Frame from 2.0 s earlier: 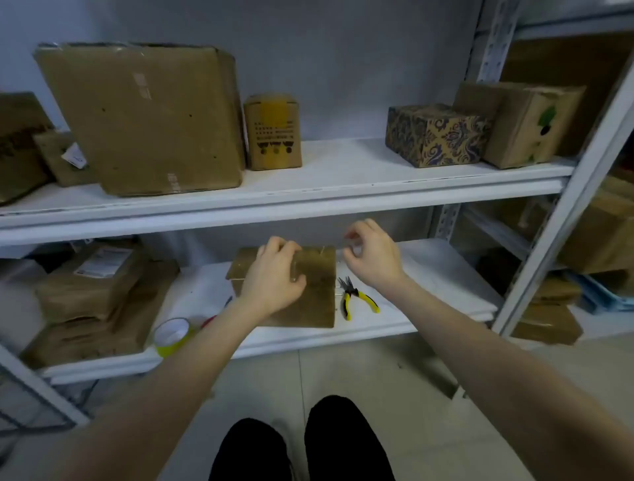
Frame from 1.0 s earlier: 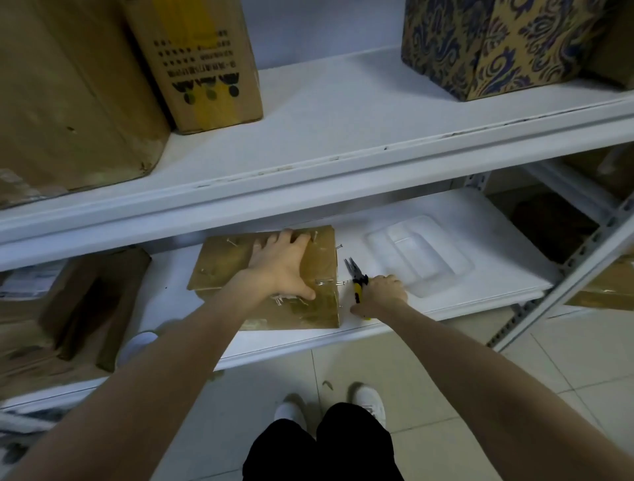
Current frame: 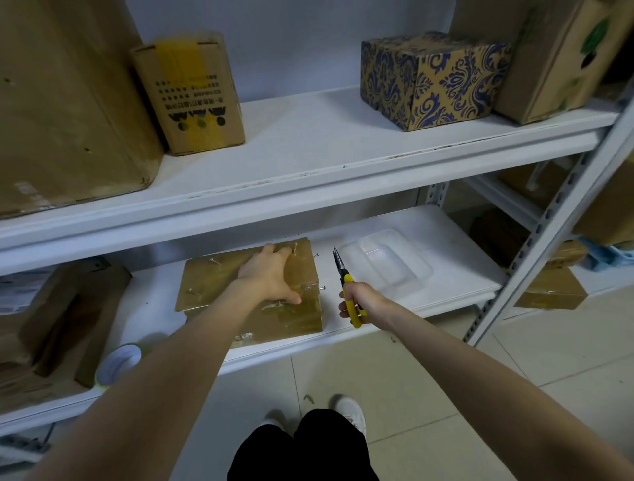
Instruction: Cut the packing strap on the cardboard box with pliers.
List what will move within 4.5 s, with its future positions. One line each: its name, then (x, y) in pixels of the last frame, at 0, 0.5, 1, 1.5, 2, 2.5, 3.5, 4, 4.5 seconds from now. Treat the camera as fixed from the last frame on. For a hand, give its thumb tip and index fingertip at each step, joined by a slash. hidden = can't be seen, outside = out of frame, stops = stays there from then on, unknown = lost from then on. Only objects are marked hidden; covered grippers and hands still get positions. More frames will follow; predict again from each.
yellow-handled pliers: (347, 284) (329, 284) (333, 283) (400, 256) (368, 276) (343, 316) (381, 270) (393, 268) (355, 313)
small metal nail: (316, 255) (316, 255) (315, 254) (383, 242) hidden hidden hidden hidden hidden
small metal nail: (321, 289) (321, 289) (321, 289) (321, 289) (321, 289) (321, 289) (362, 254) hidden hidden
left hand: (303, 301)/(289, 245) (300, 301)/(290, 247) (301, 302)/(290, 248) (302, 301)/(290, 247) (302, 300)/(290, 247) (303, 302)/(290, 245) (304, 301)/(290, 246) (296, 299)/(273, 248) (287, 293)/(269, 263)
right hand: (345, 298)/(340, 299) (326, 294)/(327, 298) (331, 291)/(332, 294) (400, 269)/(402, 277) (368, 288)/(372, 292) (334, 316)/(336, 325) (377, 277)/(378, 286) (393, 283)/(408, 280) (354, 328)/(355, 330)

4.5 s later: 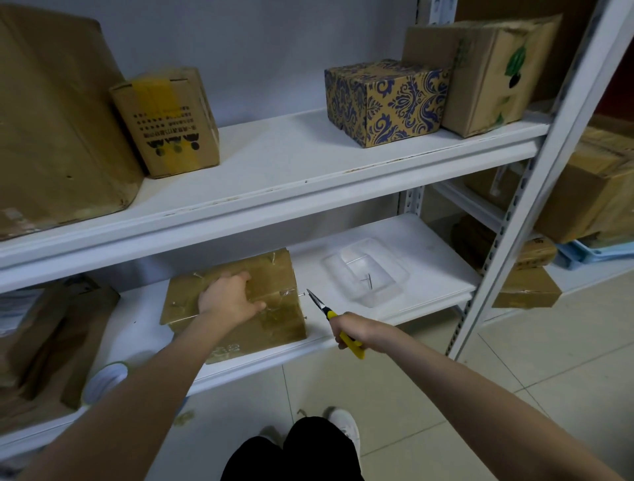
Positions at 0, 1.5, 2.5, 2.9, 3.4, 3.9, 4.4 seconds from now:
yellow-handled pliers: (333, 318) (385, 272) (328, 342) (322, 348) (323, 342) (336, 337) (333, 333)
small metal nail: (302, 295) (368, 260) hidden hidden hidden hidden hidden
right hand: (331, 333)/(333, 335) (385, 284)/(387, 291) (321, 345)/(325, 353) (312, 348)/(317, 355) (323, 343)/(321, 349) (333, 340)/(332, 343) (330, 338)/(331, 346)

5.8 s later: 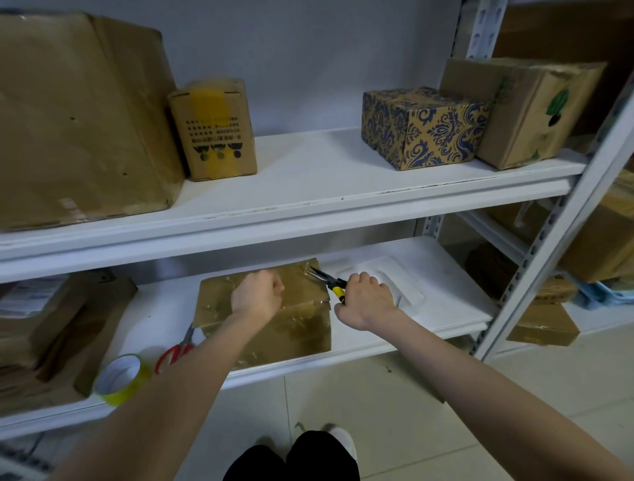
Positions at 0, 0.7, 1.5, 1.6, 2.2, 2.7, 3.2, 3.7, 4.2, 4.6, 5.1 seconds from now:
taped brown cardboard box: (267, 313) (267, 314) (273, 310) (273, 310) (277, 306) (288, 303) stops
yellow-handled pliers: (337, 287) (322, 284) (334, 279) (336, 273) (390, 289) (364, 289) (331, 294) (321, 285) (326, 284) (326, 288) (379, 283)
small metal nail: (306, 269) (300, 268) (316, 255) (319, 250) (379, 277) hidden hidden hidden hidden hidden hidden
small metal nail: hidden (281, 288) (281, 288) (281, 288) (281, 288) (281, 288) (281, 288) (281, 288) (294, 276) (305, 275) (368, 275)
left hand: (280, 286)/(280, 286) (256, 320)/(239, 291) (260, 314)/(243, 294) (260, 313)/(243, 293) (272, 308)/(250, 287) (288, 304)/(249, 274) (267, 333)/(236, 269) (278, 326)/(245, 290) (279, 337)/(258, 293) (279, 337)/(260, 294) (292, 330)/(261, 297)
right hand: (338, 301)/(353, 281) (325, 296)/(335, 293) (332, 291)/(342, 295) (336, 287)/(342, 294) (392, 303)/(394, 308) (364, 304)/(377, 292) (333, 308)/(348, 287) (326, 296)/(334, 296) (331, 298)/(337, 299) (329, 301)/(333, 308) (378, 300)/(382, 304)

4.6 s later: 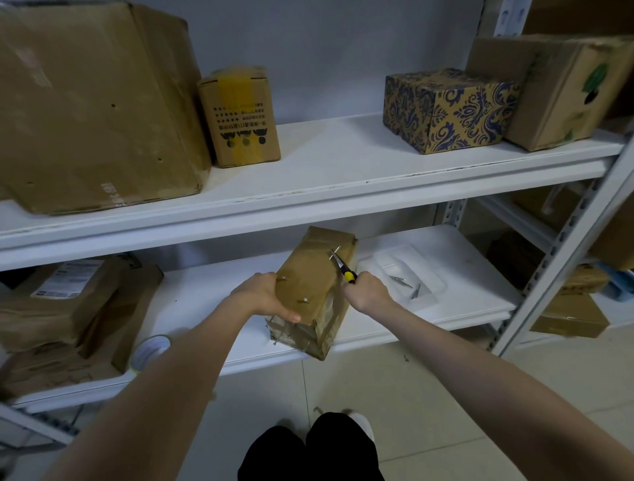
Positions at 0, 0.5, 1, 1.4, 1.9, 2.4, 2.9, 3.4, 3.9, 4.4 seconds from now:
taped brown cardboard box: (313, 291) (310, 288) (318, 288) (318, 290) (329, 287) stops
yellow-handled pliers: (348, 274) (400, 269) (412, 283) (383, 291) (385, 293) (384, 291) (383, 293) (386, 290) (429, 284) (412, 279)
small metal nail: (335, 253) (394, 255) hidden hidden hidden hidden hidden hidden hidden hidden
small metal nail: (303, 300) (303, 300) (303, 300) (303, 300) (303, 300) (349, 276) (351, 275) (355, 268) (414, 274) hidden
left hand: (302, 319)/(282, 280) (314, 313)/(283, 282) (311, 330)/(305, 271) (314, 323)/(309, 276) (354, 309)/(326, 279) (326, 309)/(319, 278) stops
right hand: (350, 287)/(354, 293) (399, 286)/(403, 290) (414, 298)/(435, 285) (392, 307)/(392, 285) (398, 307)/(401, 286) (396, 302)/(401, 293) (394, 308)/(404, 308) (394, 303)/(403, 301) (435, 297)/(438, 298) (411, 295)/(429, 282)

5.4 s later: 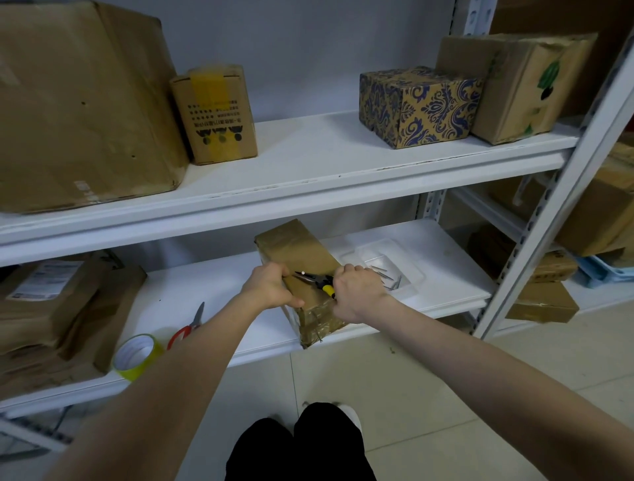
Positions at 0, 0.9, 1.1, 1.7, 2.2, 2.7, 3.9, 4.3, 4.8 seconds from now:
taped brown cardboard box: (302, 280) (302, 281) (303, 282) (310, 281) (311, 277) (309, 280) (288, 281) stops
yellow-handled pliers: (325, 285) (332, 284) (338, 279) (410, 273) (392, 277) (360, 275) (357, 294) (359, 290) (408, 281)
small metal nail: (300, 274) (299, 272) (308, 260) (395, 266) hidden hidden hidden hidden hidden
small metal nail: hidden hidden hidden hidden hidden hidden (348, 266) (348, 268) (397, 264)
left hand: (307, 303)/(292, 279) (311, 304)/(292, 281) (312, 306)/(292, 283) (303, 321)/(319, 260) (314, 321)/(365, 268) (295, 314)/(317, 259) (315, 287)/(306, 268) stops
right hand: (337, 295)/(343, 276) (341, 294)/(348, 279) (343, 291)/(354, 273) (412, 288)/(418, 289) (392, 290)/(405, 285) (345, 282)/(350, 290) (351, 302)/(355, 306) (356, 297)/(361, 305) (407, 289)/(409, 300)

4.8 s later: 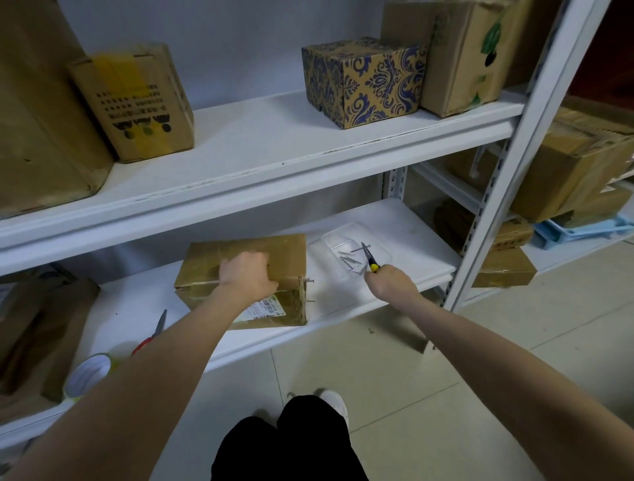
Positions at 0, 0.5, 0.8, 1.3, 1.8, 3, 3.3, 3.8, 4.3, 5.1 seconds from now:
yellow-handled pliers: (373, 265) (357, 267) (343, 299) (329, 315) (321, 310) (369, 254) (355, 257) (330, 313) (316, 310) (371, 268)
small metal nail: (309, 281) (309, 281) (309, 281) (308, 280) (307, 278) (360, 249) hidden hidden hidden hidden
small metal nail: hidden hidden hidden hidden hidden (308, 278) (308, 278) (308, 278) (303, 280) (355, 243)
left hand: (277, 279)/(266, 268) (280, 275)/(266, 265) (279, 275)/(265, 264) (280, 274)/(265, 264) (280, 275)/(265, 264) (305, 267)/(264, 255) (311, 274)/(266, 258) (300, 275)/(266, 272) (295, 276)/(263, 269) (303, 285)/(270, 278)
right hand: (373, 273)/(376, 284) (358, 280)/(370, 276) (341, 309)/(344, 312) (323, 320)/(324, 325) (318, 313)/(317, 320) (370, 266)/(376, 267) (355, 269)/(373, 261) (320, 311)/(324, 318) (310, 308)/(310, 312) (367, 273)/(368, 283)

